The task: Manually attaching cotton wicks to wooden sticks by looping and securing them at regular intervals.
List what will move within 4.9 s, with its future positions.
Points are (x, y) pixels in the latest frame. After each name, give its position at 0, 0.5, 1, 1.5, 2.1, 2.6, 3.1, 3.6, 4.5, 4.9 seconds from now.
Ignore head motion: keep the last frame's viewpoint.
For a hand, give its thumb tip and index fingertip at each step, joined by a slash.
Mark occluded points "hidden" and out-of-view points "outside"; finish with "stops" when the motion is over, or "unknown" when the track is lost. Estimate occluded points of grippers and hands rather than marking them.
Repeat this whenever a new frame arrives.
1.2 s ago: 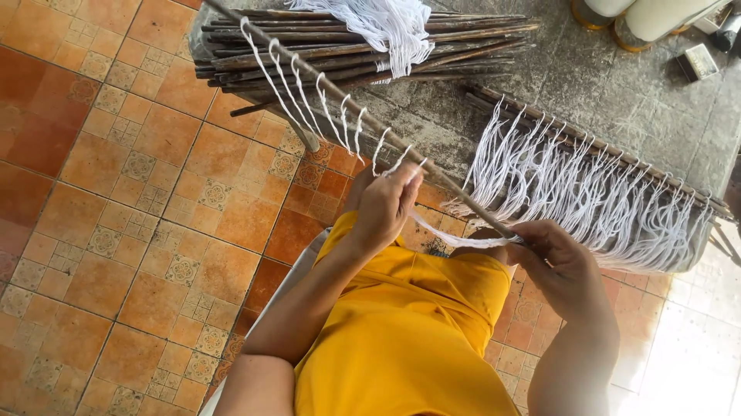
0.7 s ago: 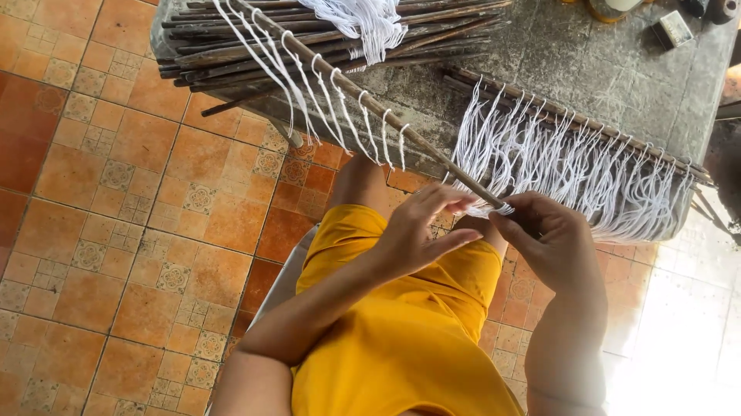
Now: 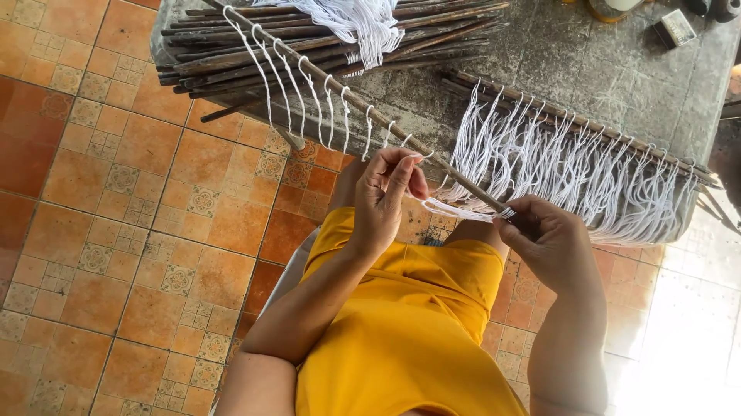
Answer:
wooden stick with looped white wicks: (357, 102) (356, 102) (333, 108) (380, 86) (332, 97) (338, 104) (340, 95) (347, 97) (363, 92) (349, 90)
left hand: (406, 164)/(417, 159) (470, 210)/(477, 206) (447, 197)/(456, 197) (404, 191)/(411, 173) (412, 197)/(409, 151) (457, 224)/(460, 204) (430, 189)/(442, 188) (444, 196)/(446, 185) (457, 229)/(460, 220) (468, 196)/(478, 200)
right hand: (499, 228)/(501, 217) (493, 224)/(495, 211) (487, 227)/(486, 213) (508, 219)/(508, 209) (490, 226)/(493, 214) (481, 226)/(483, 214) (485, 226)/(489, 215) (492, 224)/(498, 210) (498, 205)/(502, 195) (490, 211)/(498, 196)

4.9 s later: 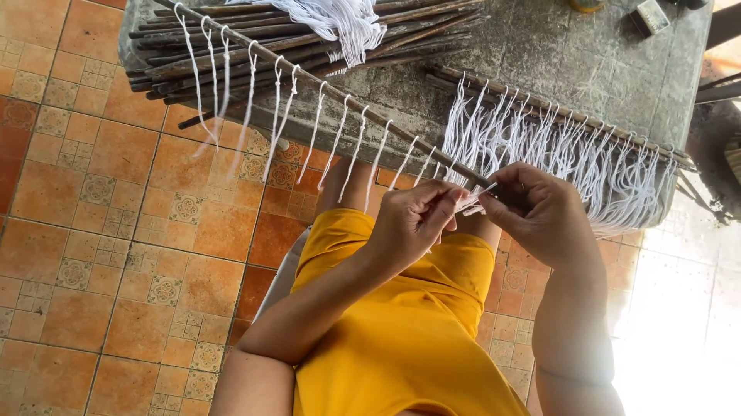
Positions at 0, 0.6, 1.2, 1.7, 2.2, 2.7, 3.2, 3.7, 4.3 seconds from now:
wooden stick with looped white wicks: (330, 91) (311, 92) (328, 87) (308, 98) (324, 83) (342, 105) (350, 112) (363, 117) (399, 126)
left hand: (457, 196)/(468, 199) (451, 196)/(455, 200) (456, 197)/(459, 194) (433, 196)/(446, 203) (452, 222)/(448, 228) (367, 220)/(367, 222) (294, 143)/(270, 102) (374, 169)/(364, 132) (486, 216)/(509, 186)
right hand: (480, 209)/(487, 193) (473, 211)/(476, 199) (475, 207)/(476, 197) (485, 214)/(478, 209) (502, 186)/(493, 200) (536, 183)/(522, 187) (533, 191)/(522, 194) (542, 195)/(531, 199) (580, 210)/(564, 213)

